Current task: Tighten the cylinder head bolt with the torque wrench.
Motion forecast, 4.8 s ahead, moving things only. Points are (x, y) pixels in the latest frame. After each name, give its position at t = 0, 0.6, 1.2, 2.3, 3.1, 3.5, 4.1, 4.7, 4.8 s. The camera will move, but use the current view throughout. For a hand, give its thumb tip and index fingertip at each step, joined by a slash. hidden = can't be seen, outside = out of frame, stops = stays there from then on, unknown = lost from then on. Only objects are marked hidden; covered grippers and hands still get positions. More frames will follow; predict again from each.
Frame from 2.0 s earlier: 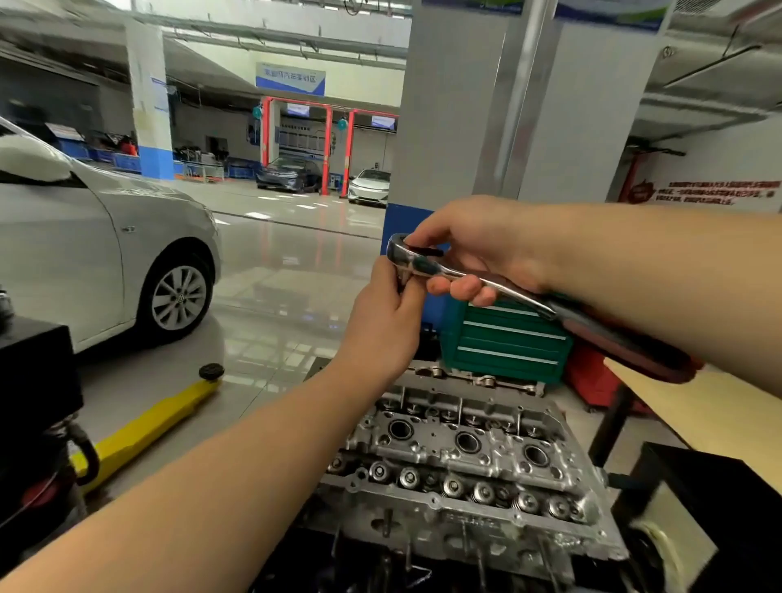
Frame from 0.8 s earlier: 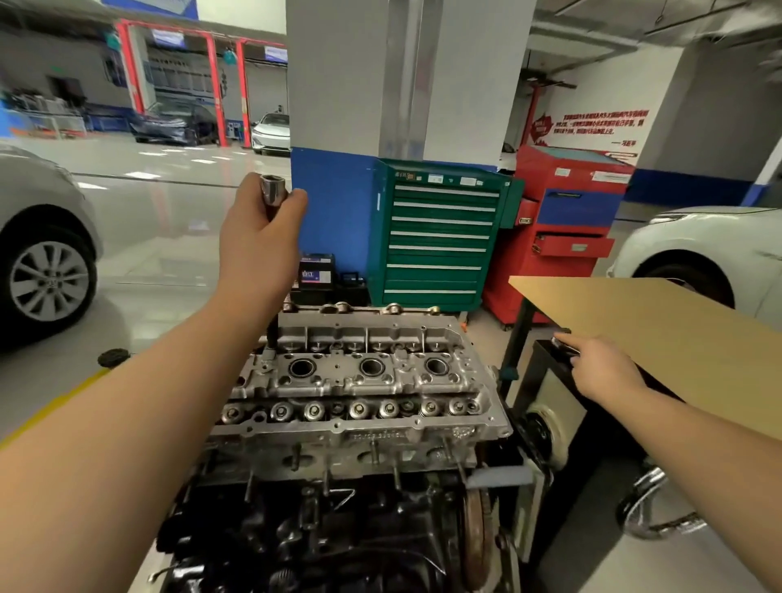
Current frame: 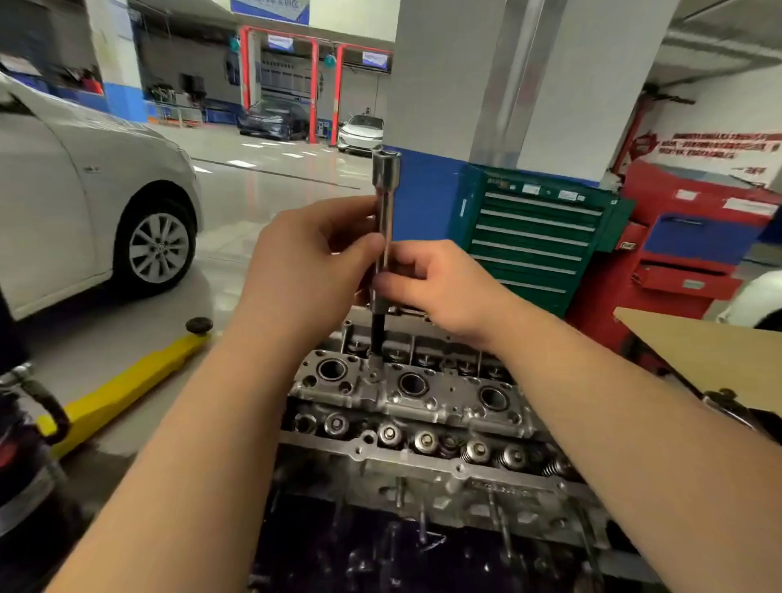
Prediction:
steel extension bar with black bit socket: (382, 251) (392, 253) (386, 250) (392, 258) (397, 263) (397, 265) (395, 262) (394, 253) (394, 255)
left hand: (380, 243)/(392, 200) (409, 264)/(397, 261) (394, 261)/(391, 247) (429, 275)/(391, 266) (443, 267)/(411, 255) (421, 218)/(405, 250) (437, 227)/(406, 240) (428, 213)/(413, 239) (434, 223)/(417, 253)
right hand: (373, 280)/(359, 270) (377, 301)/(372, 278) (377, 295)/(390, 261) (402, 182)/(375, 168) (367, 157)/(419, 170) (387, 165)/(415, 175) (398, 166)/(423, 175) (377, 159)/(423, 175) (382, 170)/(381, 173)

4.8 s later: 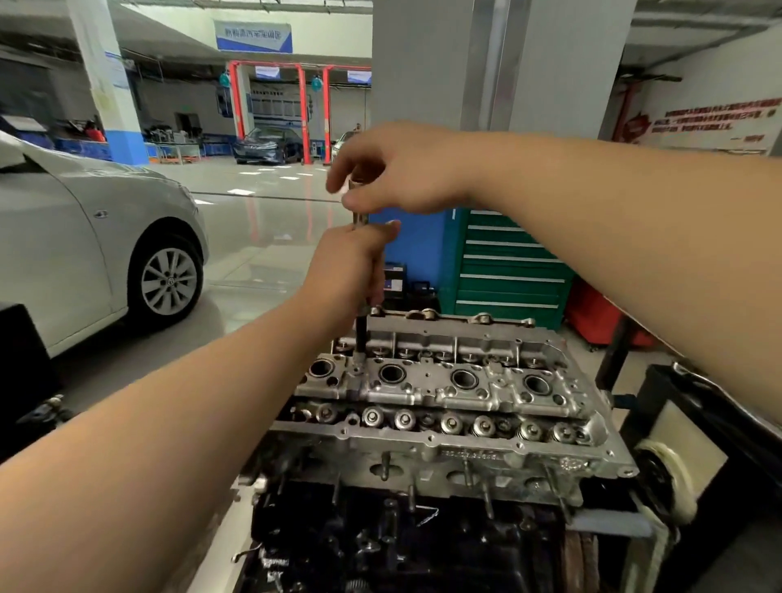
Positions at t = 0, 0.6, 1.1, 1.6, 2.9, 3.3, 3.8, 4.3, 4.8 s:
ratchet wrench with red and black handle: (716, 395) (716, 395) (716, 395) (716, 395) (729, 355) (598, 110) (409, 100) (336, 94) (428, 103)
left hand: (395, 231)/(379, 259) (377, 288)/(376, 290) (391, 309)/(362, 300) (375, 305)/(372, 309) (383, 263)/(371, 294) (387, 261)/(369, 296) (384, 263)/(368, 298) (385, 265)/(371, 295) (412, 136)/(411, 121)
right hand: (339, 194)/(341, 196) (312, 186)/(346, 220) (310, 174)/(325, 212) (337, 194)/(336, 223) (658, 297)/(649, 302) (426, 101)/(422, 127) (360, 148)/(367, 182) (349, 151)/(328, 182) (419, 158)/(423, 164)

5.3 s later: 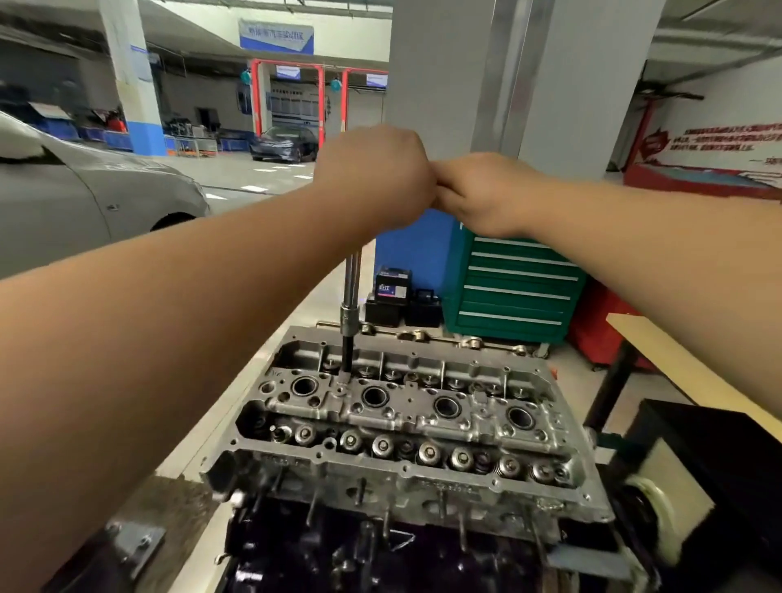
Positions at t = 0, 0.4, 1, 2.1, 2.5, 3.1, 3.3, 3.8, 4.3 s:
ratchet wrench with red and black handle: (437, 187) (433, 204) (530, 247) hidden hidden (424, 242) (471, 267) (461, 266) (463, 261)
steel extension bar with black bit socket: (352, 287) (349, 282) (351, 287) (353, 309) (343, 300) (350, 299) stops
left hand: (406, 169)/(400, 171) (421, 158)/(390, 195) (416, 172)/(399, 209) (410, 183)/(385, 207) (378, 151)/(358, 194) (394, 159)/(368, 186) (408, 166)/(381, 209) (398, 168)/(380, 206) (407, 156)/(385, 198)
right hand: (418, 187)/(420, 194) (431, 194)/(437, 198) (432, 213)/(438, 222) (462, 253)/(447, 199) (426, 236)/(420, 187) (426, 210)/(428, 223) (449, 215)/(453, 226) (435, 209)/(437, 218) (432, 211)/(437, 218)

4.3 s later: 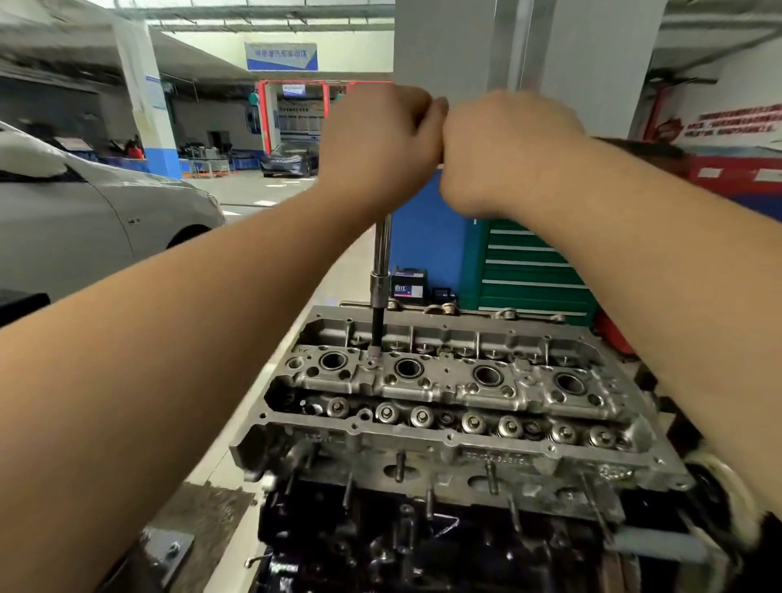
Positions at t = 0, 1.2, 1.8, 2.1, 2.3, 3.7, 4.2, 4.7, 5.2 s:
ratchet wrench with red and black handle: (525, 147) (482, 135) (479, 144) (534, 134) (479, 148) (474, 137) (458, 140) (457, 140) (462, 147)
left hand: (433, 99)/(412, 146) (401, 99)/(387, 148) (417, 100)/(401, 138) (402, 92)/(402, 136) (416, 103)/(402, 145) (398, 107)/(376, 149) (406, 102)/(390, 137) (400, 104)/(375, 147) (394, 109)/(373, 150)
right hand: (462, 159)/(469, 162) (447, 177)/(430, 156) (456, 180)/(438, 152) (439, 145)/(445, 157) (446, 167)/(430, 155) (431, 146)/(424, 157) (421, 159)/(428, 164) (430, 152)/(409, 158) (430, 157)/(417, 163)

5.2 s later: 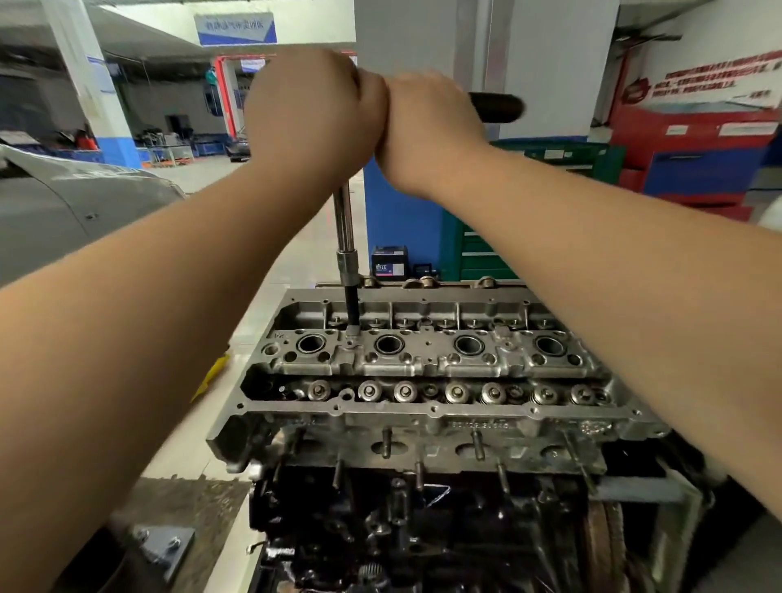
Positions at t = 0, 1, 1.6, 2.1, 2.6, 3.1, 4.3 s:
ratchet wrench with red and black handle: (428, 108) (447, 97) (519, 108) (517, 110) (428, 104) (387, 98) (482, 102)
left hand: (351, 67)/(333, 115) (339, 80)/(337, 121) (354, 92)/(365, 114) (363, 82)/(375, 118) (380, 106)/(363, 123) (371, 112)/(342, 122) (474, 59)/(400, 133)
right hand: (395, 121)/(382, 128) (393, 122)/(391, 127) (408, 122)/(420, 130) (420, 119)/(430, 127) (415, 120)/(446, 65) (381, 102)/(379, 101) (462, 350)/(460, 320)

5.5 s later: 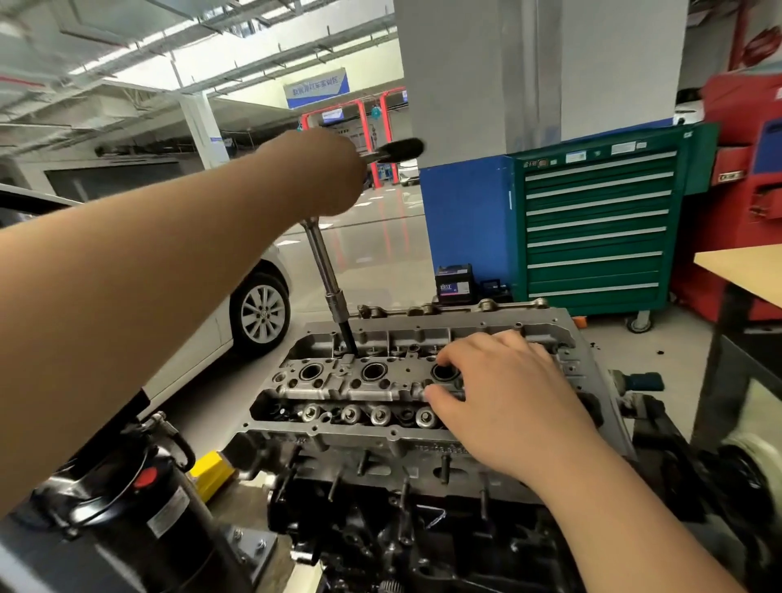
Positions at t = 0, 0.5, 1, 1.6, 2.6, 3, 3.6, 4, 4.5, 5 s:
ratchet wrench with red and black handle: (371, 156) (420, 155) (404, 161) (404, 144) (402, 195) (389, 159) (420, 157) (380, 159) (403, 157) (425, 152)
left hand: (348, 167)/(344, 174) (389, 132)/(345, 193) (376, 158)/(343, 216) (367, 150)/(338, 205) (386, 200)/(341, 217) (415, 166)/(333, 198) (386, 153)/(341, 197) (369, 154)/(333, 179) (385, 155)/(339, 187) (390, 135)/(347, 200)

